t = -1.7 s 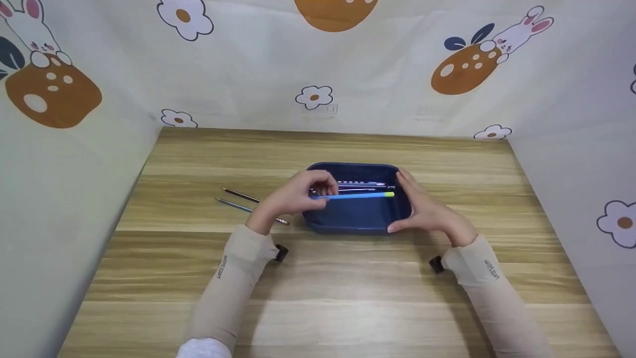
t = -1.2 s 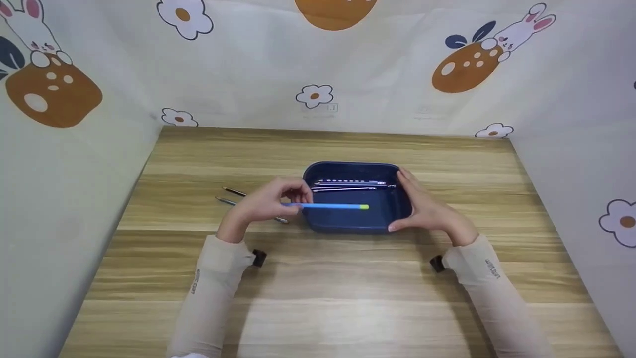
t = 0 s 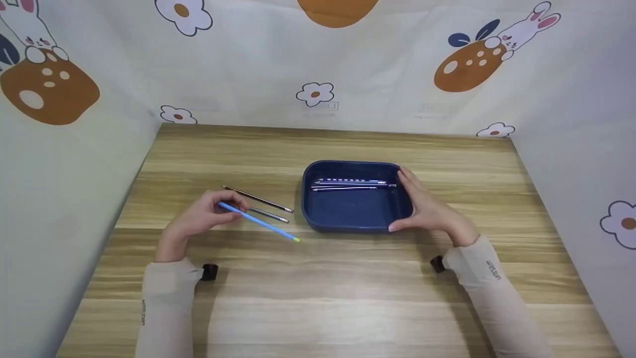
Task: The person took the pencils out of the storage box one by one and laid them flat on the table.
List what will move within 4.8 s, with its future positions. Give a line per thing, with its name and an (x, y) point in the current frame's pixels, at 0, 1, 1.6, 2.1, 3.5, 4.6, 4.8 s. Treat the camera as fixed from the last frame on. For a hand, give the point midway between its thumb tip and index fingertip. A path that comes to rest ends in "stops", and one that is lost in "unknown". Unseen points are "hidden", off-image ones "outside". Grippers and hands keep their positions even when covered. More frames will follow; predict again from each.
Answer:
light blue pencil with green eraser: (258, 222) (240, 224) (246, 220) stops
left hand: (239, 215) (221, 222) (227, 218) (232, 215) (276, 210) (316, 199) (321, 198)

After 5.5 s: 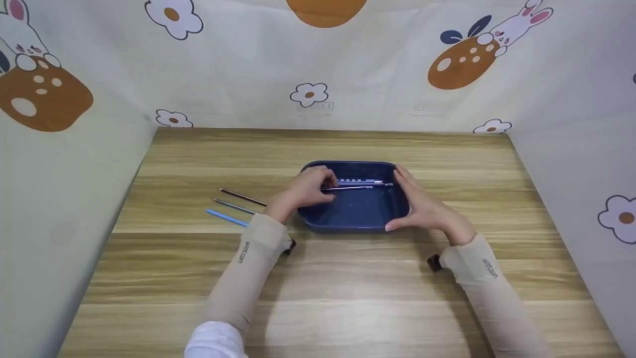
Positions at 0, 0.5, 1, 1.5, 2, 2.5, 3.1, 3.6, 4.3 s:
black striped pencil: (341, 188) (341, 188) (340, 188) (341, 193) (342, 198) (347, 206) (357, 201) (354, 202) (323, 205)
left hand: (330, 195) (333, 197) (331, 191) (329, 193) (330, 198) (332, 205) (340, 204) (336, 204) (304, 207)

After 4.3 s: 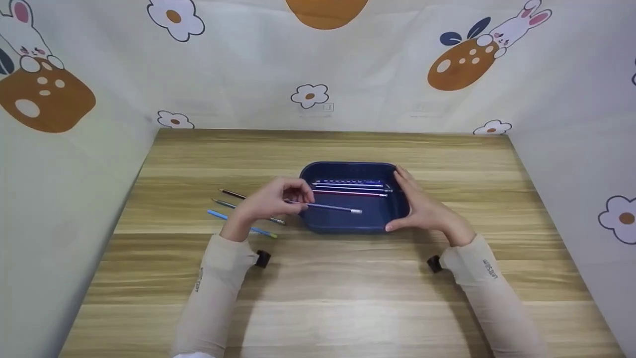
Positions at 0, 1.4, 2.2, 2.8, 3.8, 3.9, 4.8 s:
black striped pencil: (323, 206) (238, 235) (236, 238) (231, 232) stops
left hand: (305, 208) (225, 235) (224, 237) (228, 232) (243, 224) (246, 223) (276, 211)

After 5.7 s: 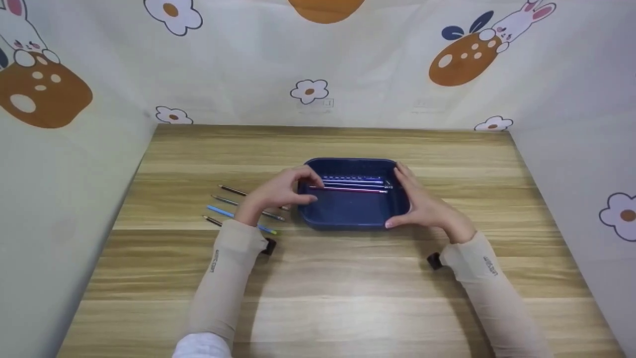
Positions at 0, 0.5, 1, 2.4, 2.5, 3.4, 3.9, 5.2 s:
red striped pencil: (348, 189) (348, 189) (348, 189) (354, 196) (355, 194) (347, 183) (310, 189) (234, 243)
left hand: (314, 196) (332, 195) (339, 199) (342, 199) (342, 197) (327, 187) (292, 192) (219, 243)

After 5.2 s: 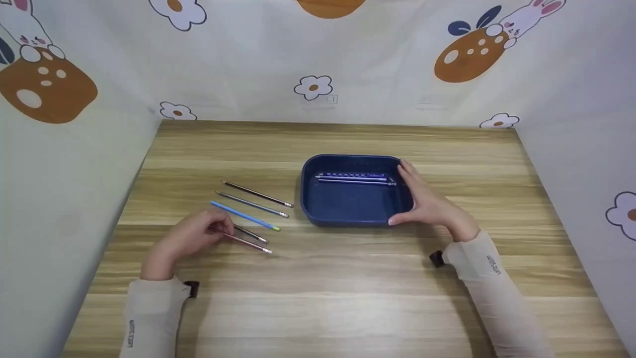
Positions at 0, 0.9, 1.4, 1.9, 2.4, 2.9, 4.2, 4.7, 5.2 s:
red striped pencil: (237, 239) (226, 239) (219, 237) stops
left hand: (223, 239) (218, 240) (229, 233) (251, 224) (278, 212) (312, 201) (344, 189) stops

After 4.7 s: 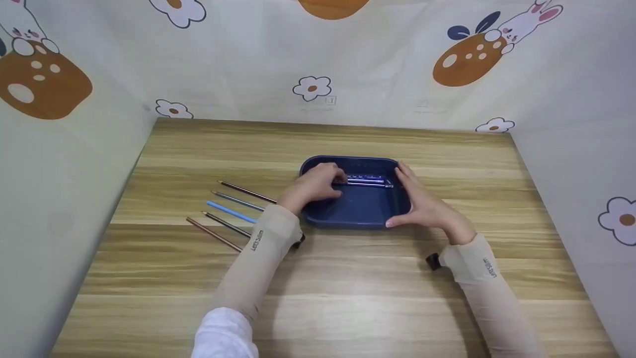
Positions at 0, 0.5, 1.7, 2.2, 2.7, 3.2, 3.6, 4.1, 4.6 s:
dark blue striped pencil: (354, 184) (354, 184) (363, 190) (360, 187) (337, 185) (286, 198) (241, 234) (217, 265) (215, 288)
left hand: (340, 191) (338, 190) (338, 194) (330, 191) (303, 189) (256, 205) (214, 241) (191, 268) (204, 271)

